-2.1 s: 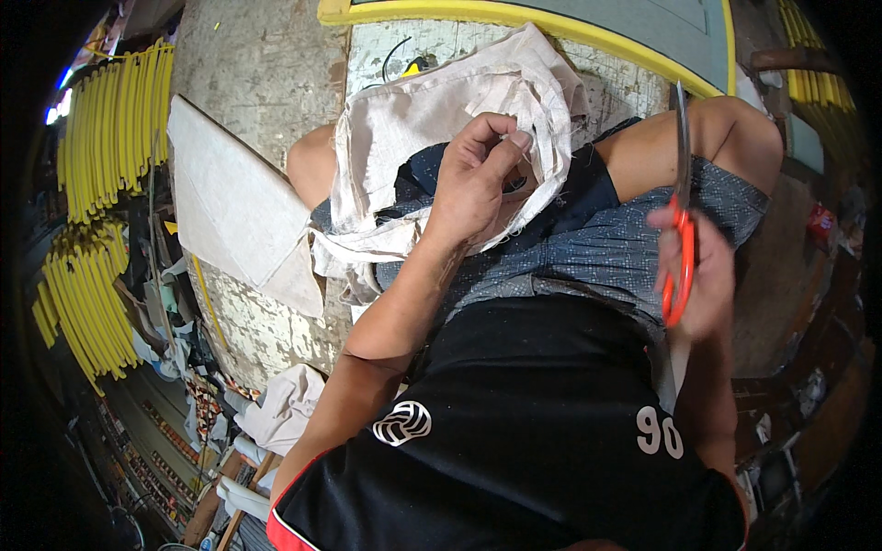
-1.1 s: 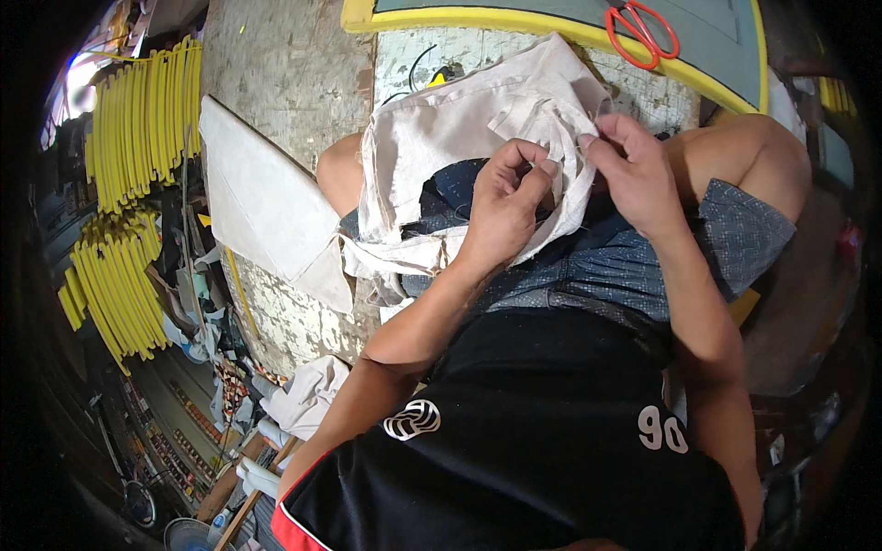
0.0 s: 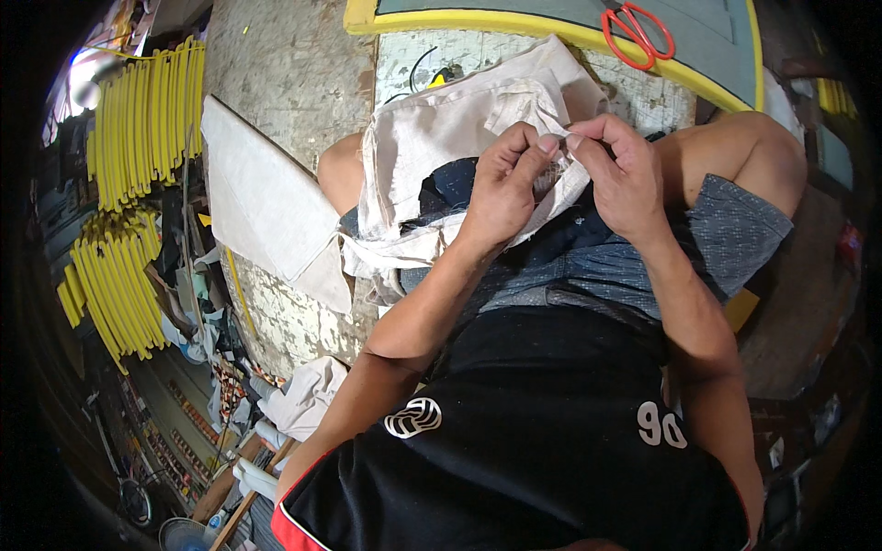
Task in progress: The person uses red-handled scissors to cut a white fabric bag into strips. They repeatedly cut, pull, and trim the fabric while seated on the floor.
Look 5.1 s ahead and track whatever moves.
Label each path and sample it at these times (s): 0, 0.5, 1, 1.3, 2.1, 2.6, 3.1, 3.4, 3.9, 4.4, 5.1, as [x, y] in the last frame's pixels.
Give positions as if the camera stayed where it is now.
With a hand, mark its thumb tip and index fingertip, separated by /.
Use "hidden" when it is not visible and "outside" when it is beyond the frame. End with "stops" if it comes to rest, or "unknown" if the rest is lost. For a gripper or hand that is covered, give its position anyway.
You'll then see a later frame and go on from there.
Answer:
red-handled scissors: [620, 14] [620, 14] [620, 14] [620, 14] [620, 14] [620, 14] [620, 14] [620, 14] [619, 15] [672, 85] [619, 230]
white fabric bag: [462, 135] [461, 134] [445, 134] [466, 140] [458, 114] [480, 142] [423, 137] [414, 135] [414, 133] [402, 147] [429, 134]
left hand: [552, 141]/[549, 162] [544, 153]/[546, 162] [529, 142]/[531, 144] [448, 83]/[452, 85] [434, 125]/[436, 123] [488, 108]/[490, 108] [510, 98]/[518, 91] [496, 94]/[498, 74] [496, 92]/[499, 68] [495, 96]/[504, 76] [539, 112]/[551, 99]
right hand: [576, 139]/[574, 136] [566, 143]/[563, 140] [540, 181]/[569, 139] [548, 140]/[527, 115] [506, 74]/[508, 75] outside [548, 105]/[548, 97] [550, 91]/[554, 86] [636, 32]/[644, 16] [677, 119]/[651, 116] [616, 275]/[595, 261]

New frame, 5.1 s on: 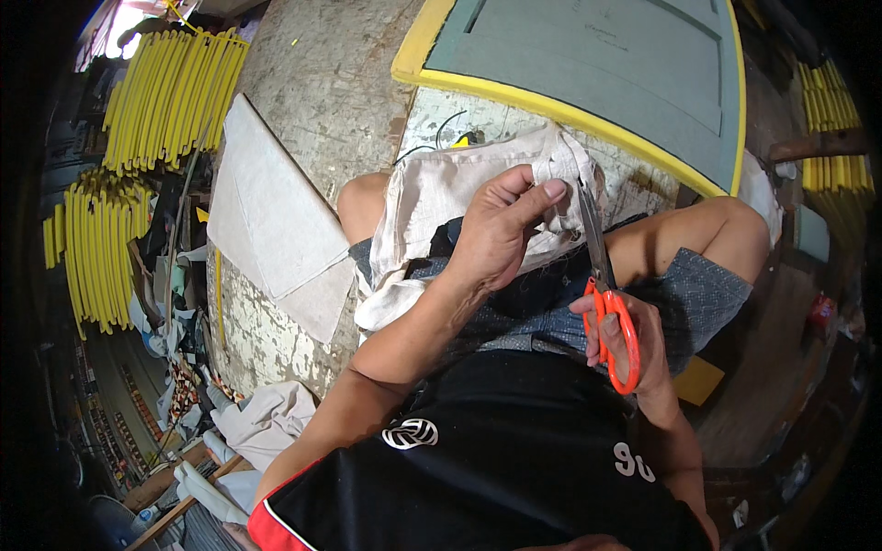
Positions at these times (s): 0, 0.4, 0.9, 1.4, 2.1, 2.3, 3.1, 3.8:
red-handled scissors: [604, 284] [601, 284] [602, 281] [601, 286] [598, 288] [598, 288] [635, 210] [610, 290]
white fabric bag: [466, 186] [465, 186] [468, 186] [468, 187] [465, 190] [465, 191] [494, 192] [488, 188]
left hand: [555, 185]/[565, 176] [554, 187]/[562, 183] [557, 197]/[567, 186] [554, 199]/[565, 186] [556, 194]/[567, 194] [555, 199]/[566, 198] [570, 226]/[582, 223] [565, 204]/[577, 193]
right hand: [598, 319]/[580, 310] [594, 316]/[580, 308] [590, 309]/[580, 307] [596, 309]/[577, 308] [590, 311]/[579, 311] [590, 310]/[577, 315] [589, 243]/[600, 222] [592, 326]/[589, 314]

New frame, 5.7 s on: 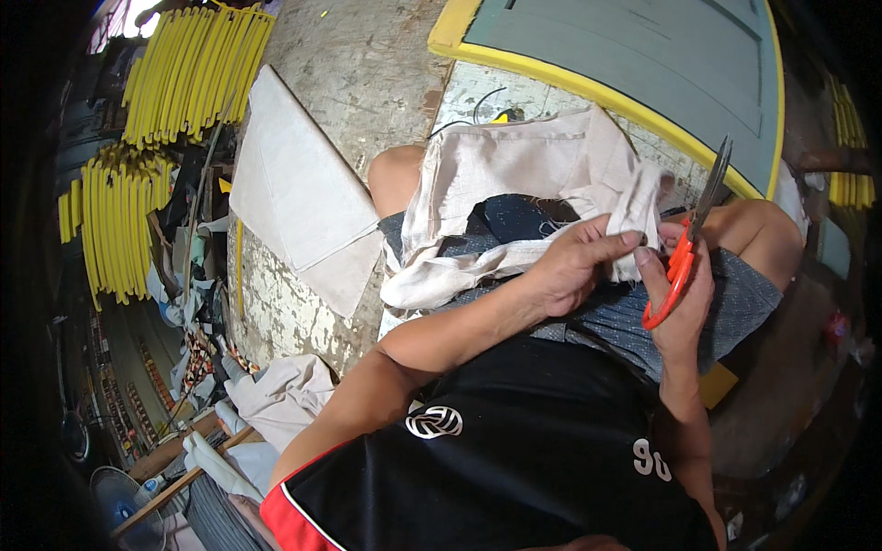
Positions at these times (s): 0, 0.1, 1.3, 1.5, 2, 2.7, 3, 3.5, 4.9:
red-handled scissors: [689, 231] [687, 229] [705, 225] [710, 236] [642, 304] [641, 298] [639, 299] [680, 230] [639, 309]
white fabric bag: [517, 179] [517, 179] [546, 174] [543, 172] [539, 168] [538, 170] [538, 171] [549, 170] [546, 169]
left hand: [632, 235]/[647, 225] [634, 240]/[648, 229] [618, 228]/[634, 224] [616, 206]/[632, 202] [622, 199]/[635, 189] [628, 206]/[639, 200] [618, 189]/[631, 186] [632, 225]/[646, 228] [630, 200]/[646, 196]
right hand: [647, 254]/[668, 233] [644, 252]/[663, 230] [656, 241]/[669, 223] [665, 260]/[676, 240] [634, 328]/[618, 329] [632, 315]/[619, 326] [622, 324]/[623, 318] [638, 246]/[657, 217] [630, 330]/[617, 334]

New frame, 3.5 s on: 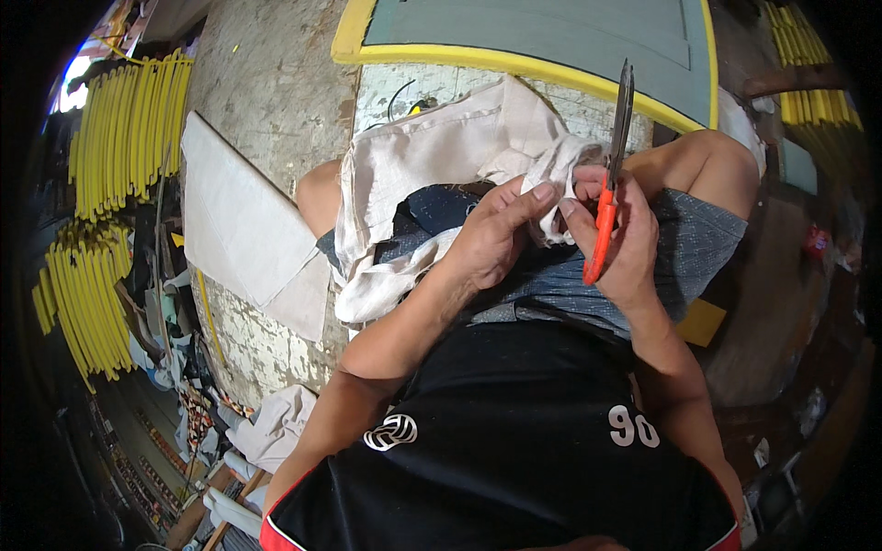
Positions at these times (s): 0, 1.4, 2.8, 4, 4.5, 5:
red-handled scissors: [611, 182] [585, 273] [617, 186] [586, 277] [585, 274] [626, 258]
left hand: [553, 189]/[573, 188] [545, 163]/[564, 155] [560, 195]/[574, 188] [541, 167]/[560, 165] [544, 175]/[564, 169] [514, 152]/[534, 155]
right hand: [568, 209]/[583, 174] [578, 298]/[569, 304] [581, 210]/[596, 182] [576, 298]/[574, 311] [568, 295]/[572, 303] [608, 275]/[608, 271]

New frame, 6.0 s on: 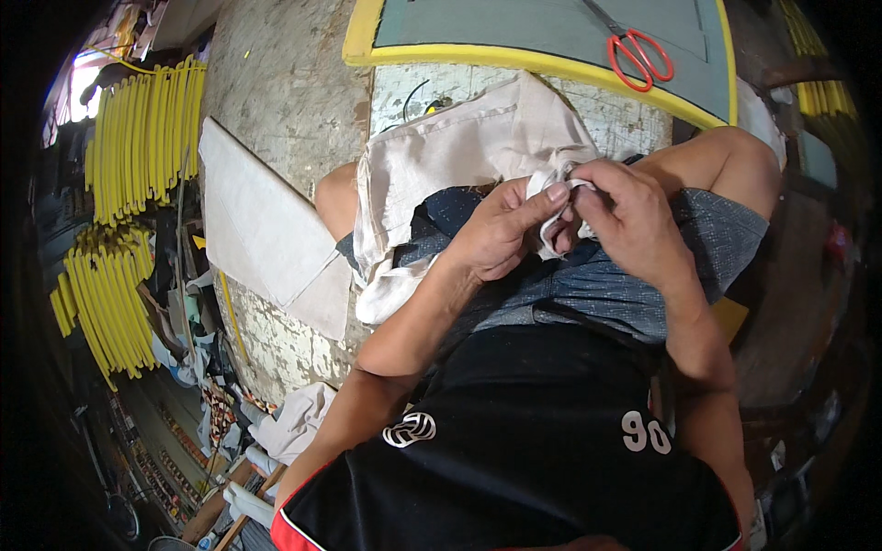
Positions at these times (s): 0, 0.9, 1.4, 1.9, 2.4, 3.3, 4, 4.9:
white fabric bag: [469, 154] [474, 160] [479, 167] [477, 172] [472, 177] [495, 183] [481, 176] [430, 192]
left hand: [549, 177]/[563, 199] [536, 196]/[546, 226] [397, 157]/[427, 191] [468, 218]/[501, 234] [482, 268]/[454, 217] [428, 163]/[453, 185] [452, 216]/[442, 206] [528, 233]/[511, 216]
right hand: [584, 184]/[580, 176] [580, 218]/[593, 221] [619, 203]/[625, 204] [574, 219]/[580, 209] [587, 198]/[577, 175] [643, 157]/[637, 166] [568, 197]/[575, 195] [557, 216]/[578, 210]

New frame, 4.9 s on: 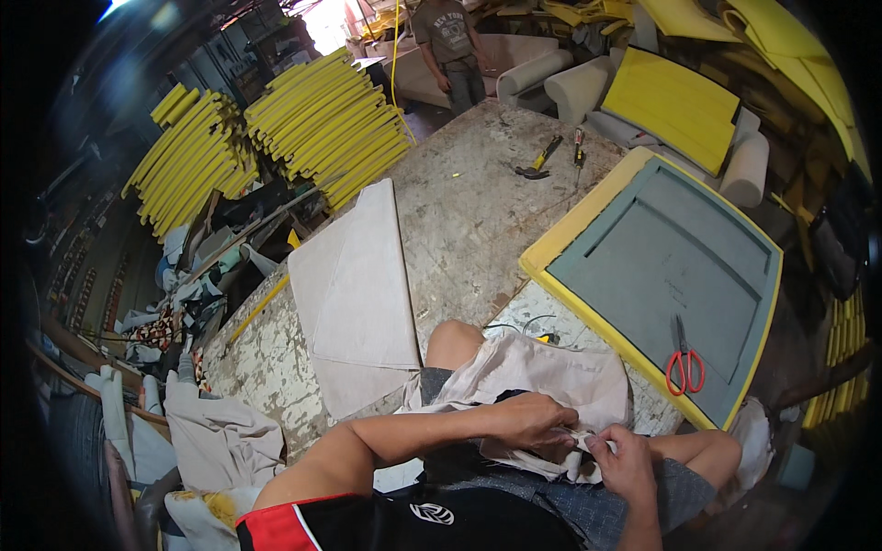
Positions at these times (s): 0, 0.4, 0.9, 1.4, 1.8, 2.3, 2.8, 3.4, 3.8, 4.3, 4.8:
white fabric bag: [531, 386] [535, 384] [551, 392] [566, 386] [559, 393] [614, 363] [574, 389] [554, 386] [557, 381] [553, 386] [535, 383]
left hand: [572, 440]/[564, 428] [572, 431]/[562, 427] [508, 384]/[502, 382] [561, 426]/[570, 408] [551, 437]/[548, 429] [640, 281]/[633, 282] [597, 377]/[588, 370] [518, 341]/[507, 347] [575, 418]/[584, 402] [538, 338]/[544, 342] [568, 426]/[587, 399]
right hand: [591, 440]/[601, 444] [590, 437]/[596, 444] [635, 418]/[635, 425] [611, 448]/[612, 449] [598, 471]/[610, 465] [728, 309]/[725, 302] [619, 400]/[621, 401] [638, 429]/[639, 437] [568, 474]/[569, 462] [568, 473]/[567, 459] [522, 488]/[517, 472]

